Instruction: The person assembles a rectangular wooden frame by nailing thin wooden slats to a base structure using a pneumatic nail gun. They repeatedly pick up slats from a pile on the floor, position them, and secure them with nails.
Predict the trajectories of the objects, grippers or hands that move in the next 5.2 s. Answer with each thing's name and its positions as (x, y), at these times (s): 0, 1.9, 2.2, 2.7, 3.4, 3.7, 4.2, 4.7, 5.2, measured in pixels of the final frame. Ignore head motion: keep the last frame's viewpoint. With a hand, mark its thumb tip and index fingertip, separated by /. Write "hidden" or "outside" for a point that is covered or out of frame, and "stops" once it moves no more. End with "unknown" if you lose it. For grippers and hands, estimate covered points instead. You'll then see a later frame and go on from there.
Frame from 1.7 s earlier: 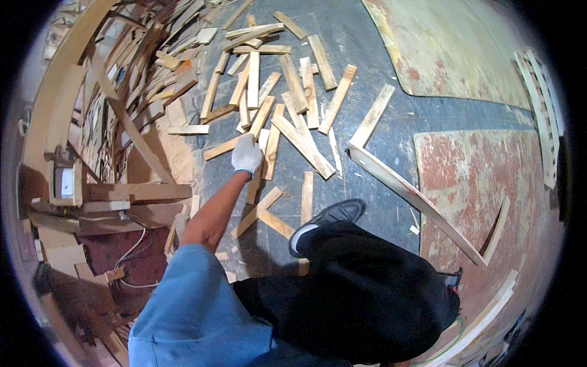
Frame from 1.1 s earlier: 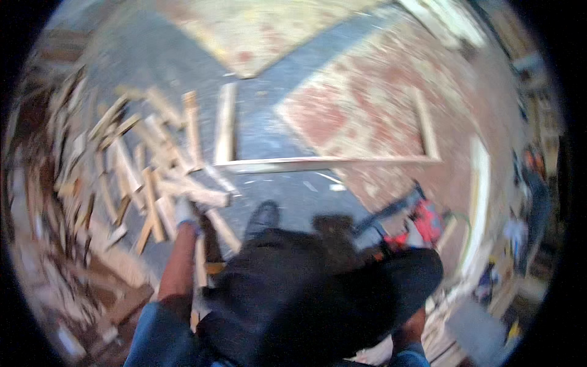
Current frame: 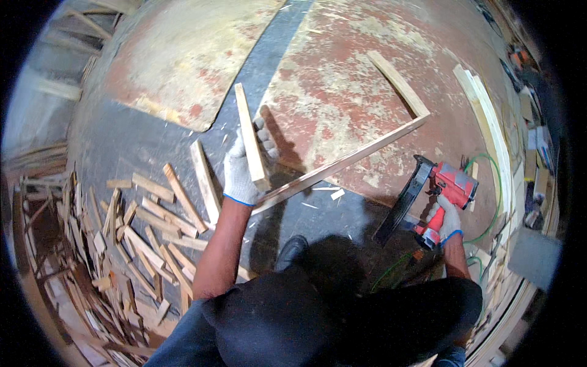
red pneumatic nail gun: (437, 195) (417, 185) (419, 182) (417, 181) (410, 182) (409, 184) (405, 186) (399, 201) (401, 187)
pale wooden slat: (251, 136) (369, 92) (369, 91) (370, 92) (370, 93) (371, 94) stops
left hand: (238, 132)/(257, 124) (370, 83)/(373, 87) (369, 84)/(371, 87) (372, 85)/(374, 88) (371, 86)/(373, 88) (373, 88)/(374, 90) (372, 89)/(374, 92) (379, 93)/(379, 100) (377, 93)/(376, 99)
right hand: (441, 195)/(441, 202) (425, 193)/(415, 202) (428, 188)/(417, 199) (426, 186)/(417, 197) (420, 191)/(406, 180) (419, 193)/(404, 181) (414, 192)/(403, 203) (413, 207)/(402, 214) (421, 195)/(407, 207)

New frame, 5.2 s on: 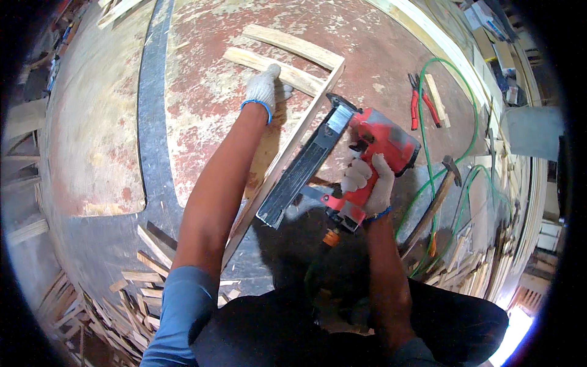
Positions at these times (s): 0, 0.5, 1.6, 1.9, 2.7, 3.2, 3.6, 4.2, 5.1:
wooden frame with long rail: (280, 161) (280, 161) (279, 161) (278, 164) (278, 157) (277, 159) (275, 156) (271, 172) (271, 172)
left hand: (275, 65)/(279, 71) (274, 65)/(278, 71) (302, 98)/(302, 88) (303, 92)/(308, 90) (314, 86)/(306, 89) (319, 113)/(323, 96) (310, 107)/(302, 87) (256, 157)/(247, 143) (168, 300)/(172, 300)
right hand: (381, 151)/(372, 173) (374, 153)/(358, 159) (344, 111)/(345, 91) (334, 91)/(322, 75) (336, 89)/(321, 76) (334, 88)/(324, 77) (351, 85)/(347, 72) (430, 133)/(432, 128) (416, 117)/(418, 117)

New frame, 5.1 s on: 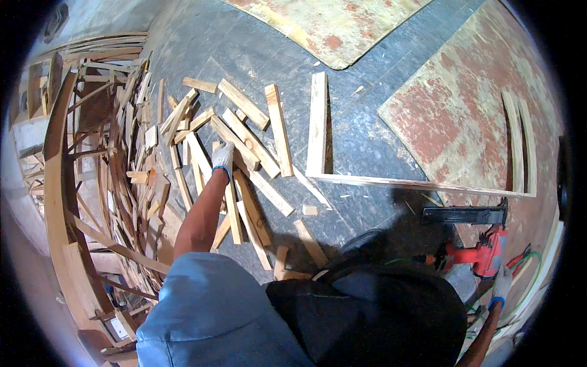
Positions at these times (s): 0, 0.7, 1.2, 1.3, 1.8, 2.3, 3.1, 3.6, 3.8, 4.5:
tan wooden slat: (235, 142) (240, 134) (331, 83) (411, 88) (501, 131) (495, 137) stops
left hand: (229, 141)/(230, 144) (234, 132)/(235, 138) (308, 75)/(315, 72) (385, 79)/(386, 73) (491, 122)/(491, 119) (490, 122)/(489, 121) stops
right hand: (501, 267)/(500, 267) (502, 261)/(500, 262) (497, 256)/(496, 255) (497, 258)/(498, 251) (473, 277)/(469, 269) (476, 250)/(470, 251) (475, 262)/(462, 267) (470, 258)/(458, 265) stops

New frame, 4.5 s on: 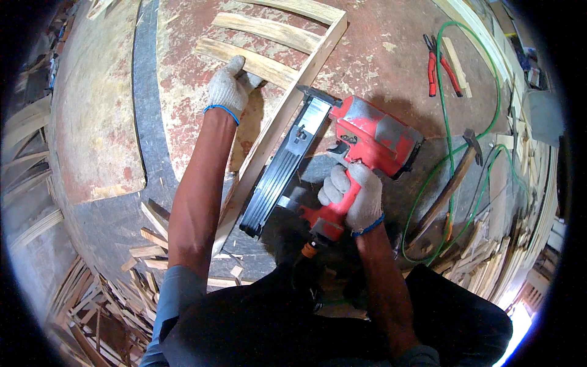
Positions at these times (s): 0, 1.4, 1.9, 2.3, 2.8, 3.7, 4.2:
red pneumatic nail gun: (341, 156) (370, 139) (373, 139) (372, 135) (375, 123) (376, 129) (361, 150)
tan wooden slat: (249, 62) (237, 56) stops
whitish wooden slat: (169, 305) (169, 305) (169, 305) (169, 305) (169, 305) (162, 295) (169, 118)
left hand: (238, 57)/(244, 54) (137, 308)/(100, 261) (139, 294)/(93, 263) (215, 200)/(198, 180) (227, 198)/(229, 196) (169, 289)/(171, 285) (178, 109)/(186, 105)
right hand: (352, 163)/(353, 182) (387, 138)/(380, 140) (388, 136)/(379, 139) (385, 127)/(370, 132) (402, 112)/(392, 120) (393, 120)/(387, 131) (384, 145)/(380, 158)

